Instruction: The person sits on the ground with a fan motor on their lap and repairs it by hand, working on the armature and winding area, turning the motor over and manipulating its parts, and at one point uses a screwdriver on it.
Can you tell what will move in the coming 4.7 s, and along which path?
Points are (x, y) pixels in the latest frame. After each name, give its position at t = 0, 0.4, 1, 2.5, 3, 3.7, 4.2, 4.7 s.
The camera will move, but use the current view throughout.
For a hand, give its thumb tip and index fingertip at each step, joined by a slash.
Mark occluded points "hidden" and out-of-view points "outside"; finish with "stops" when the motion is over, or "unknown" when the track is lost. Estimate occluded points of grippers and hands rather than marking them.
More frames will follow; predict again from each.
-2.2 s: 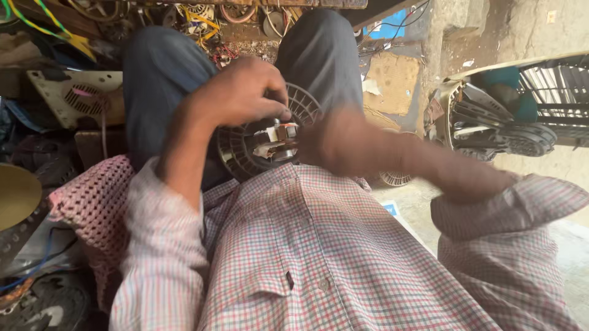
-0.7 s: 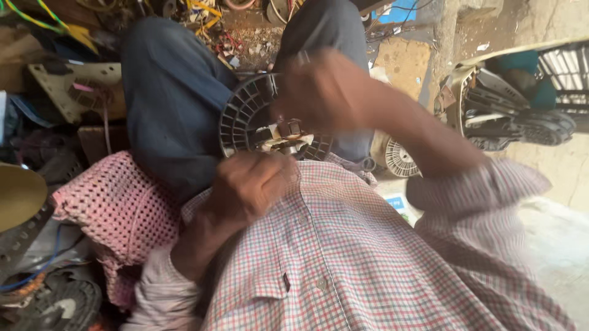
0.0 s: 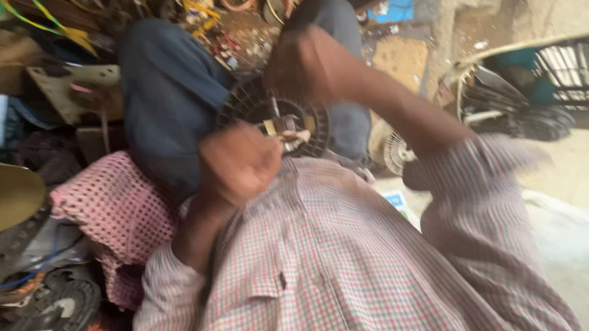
fan motor stator on round black base: (285, 131) (278, 132) (280, 133) (273, 133) (281, 134) (283, 134) (291, 131) (286, 132)
left hand: (283, 159)/(277, 160) (287, 95)/(282, 89) (295, 98)/(287, 89) (265, 137)/(261, 132) (294, 96)/(285, 91) (282, 127)/(281, 118) (312, 145)/(305, 131) (297, 99)/(283, 93)
right hand: (279, 100)/(280, 95) (304, 179)/(311, 178) (313, 166)/(318, 163) (297, 145)/(294, 143) (313, 179)/(324, 177) (302, 167)/(295, 165) (324, 113)/(326, 110) (309, 73)/(310, 64)

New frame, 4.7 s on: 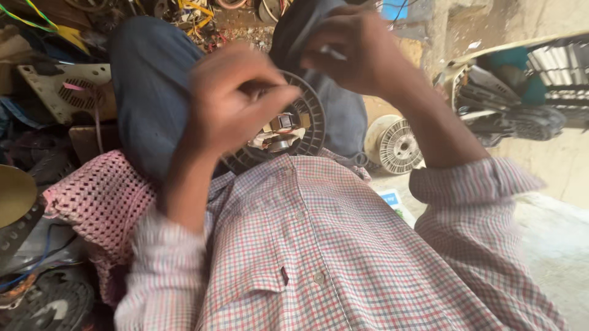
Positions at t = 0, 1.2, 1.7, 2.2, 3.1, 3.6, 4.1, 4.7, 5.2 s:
fan motor stator on round black base: (281, 129) (279, 130) (276, 131) (278, 128) (280, 129) (279, 130) (278, 129) (282, 130) (267, 129)
left hand: (291, 95)/(277, 89) (266, 141)/(256, 142) (271, 127)/(275, 110) (271, 103)/(258, 102) (290, 104)/(284, 91) (301, 93)/(284, 81) (260, 139)/(253, 138) (268, 151)/(261, 149) (282, 169)/(283, 159)
right hand: (303, 68)/(305, 59) (280, 88)/(276, 83) (317, 89)/(319, 87) (306, 58)/(309, 52) (319, 153)/(321, 150) (316, 63)/(319, 51) (286, 71)/(282, 65) (285, 77)/(280, 74) (299, 141)/(284, 133)

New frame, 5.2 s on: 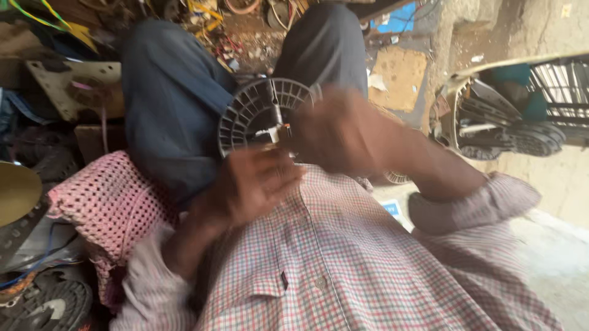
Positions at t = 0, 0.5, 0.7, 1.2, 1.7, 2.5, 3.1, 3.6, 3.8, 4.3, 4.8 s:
fan motor stator on round black base: (276, 135) (287, 140) (288, 138) (287, 142) (282, 140) (284, 142) (287, 143) (281, 131) (281, 133) (275, 128) (272, 134)
left hand: (289, 176)/(290, 165) (286, 116)/(278, 111) (278, 162)/(274, 162) (292, 125)/(289, 119) (303, 106)/(296, 94) (293, 120)/(290, 112) (256, 149)/(243, 112) (271, 135)/(269, 126) (271, 138)/(268, 127) (271, 139)/(268, 124) (259, 132)/(258, 119)
right hand: (308, 148)/(293, 139) (314, 174)/(311, 171) (291, 111)/(286, 110) (318, 188)/(311, 183) (329, 139)/(322, 136) (307, 177)/(306, 178) (323, 91)/(337, 63) (288, 139)/(294, 124) (291, 139)/(295, 126) (294, 127)/(296, 116) (257, 114)/(241, 111)

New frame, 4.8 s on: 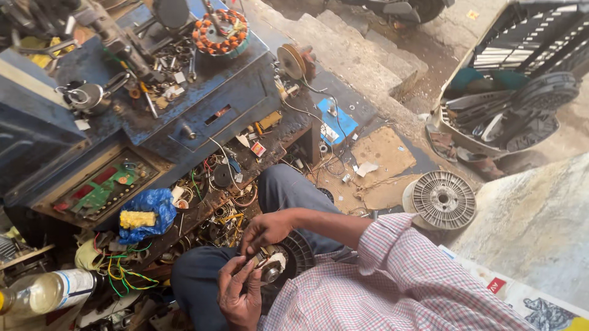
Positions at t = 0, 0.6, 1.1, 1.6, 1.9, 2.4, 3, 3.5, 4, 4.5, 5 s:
fan motor stator on round black base: (267, 264) (265, 268) (268, 264) (254, 262) (254, 264) (252, 264) (257, 265) (258, 266) (257, 262) (259, 267) (253, 265)
left hand: (259, 269)/(252, 261) (258, 244)/(253, 247) (260, 236)/(259, 232) (249, 260)/(245, 256) (264, 274)/(257, 273) (243, 236)/(238, 235) (255, 236)/(248, 234) (254, 238)/(246, 240) (246, 279)/(240, 277) (271, 284)/(265, 283) (245, 242)/(244, 239)
right hand: (244, 258)/(237, 264) (246, 238)/(240, 230) (274, 239)/(272, 233) (307, 300)/(301, 294) (263, 242)/(257, 242) (300, 291)/(307, 287) (298, 257)/(293, 259) (274, 210)/(271, 208) (251, 224)/(248, 222) (271, 252)/(262, 251) (298, 278)/(292, 278)

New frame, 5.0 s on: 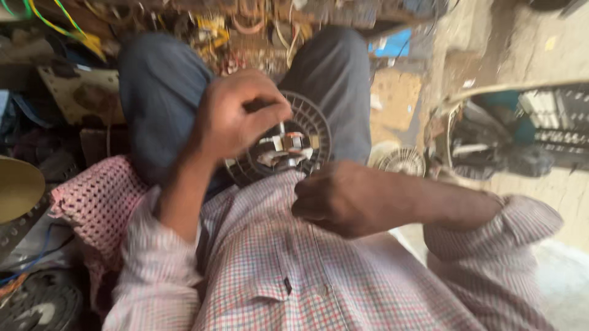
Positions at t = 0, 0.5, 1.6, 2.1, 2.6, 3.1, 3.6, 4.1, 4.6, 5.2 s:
left hand: (293, 116)/(293, 109) (308, 114)/(297, 104) (296, 127)/(283, 119) (278, 163)/(268, 164) (281, 170)/(278, 158) (300, 130)/(299, 120) (306, 122)/(298, 111) (295, 122)/(282, 120) (284, 170)/(279, 165) (279, 156)/(276, 149)
right hand: (318, 192)/(311, 187) (330, 137)/(320, 132) (319, 82)/(324, 81) (297, 118)/(295, 113) (315, 151)/(304, 145) (319, 186)/(317, 183) (329, 149)/(316, 147) (322, 96)/(317, 89) (295, 116)/(288, 111) outside

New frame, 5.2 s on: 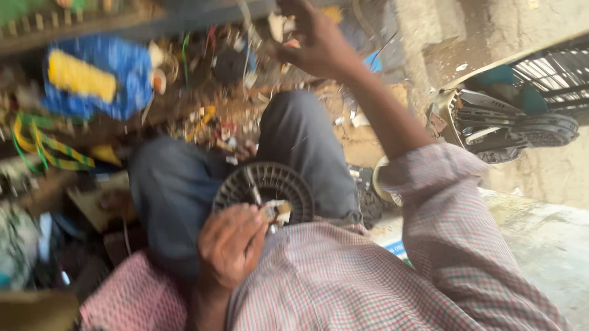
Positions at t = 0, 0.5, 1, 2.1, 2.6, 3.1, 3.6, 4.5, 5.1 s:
fan motor stator on round black base: (271, 213) (262, 214) (263, 206) (267, 216) (255, 213) (262, 210) (271, 207) stops
blue metal cabinet door: hidden outside (369, 27) (416, 54) stops
left hand: (262, 220)/(257, 217) (253, 224)/(248, 216) (246, 212)/(241, 205) (256, 224)/(247, 218) (242, 186)/(238, 185) (258, 182)/(252, 175) (274, 231)/(267, 228) (279, 229)/(270, 227) (284, 172)/(268, 168)
right hand: (264, 50)/(279, 5) outside (369, 17)/(362, 34) (252, 202)/(242, 204) (243, 174)/(240, 166) (286, 210)/(279, 199) (271, 175)/(264, 174) (289, 205)/(289, 196) (295, 143)/(295, 134)

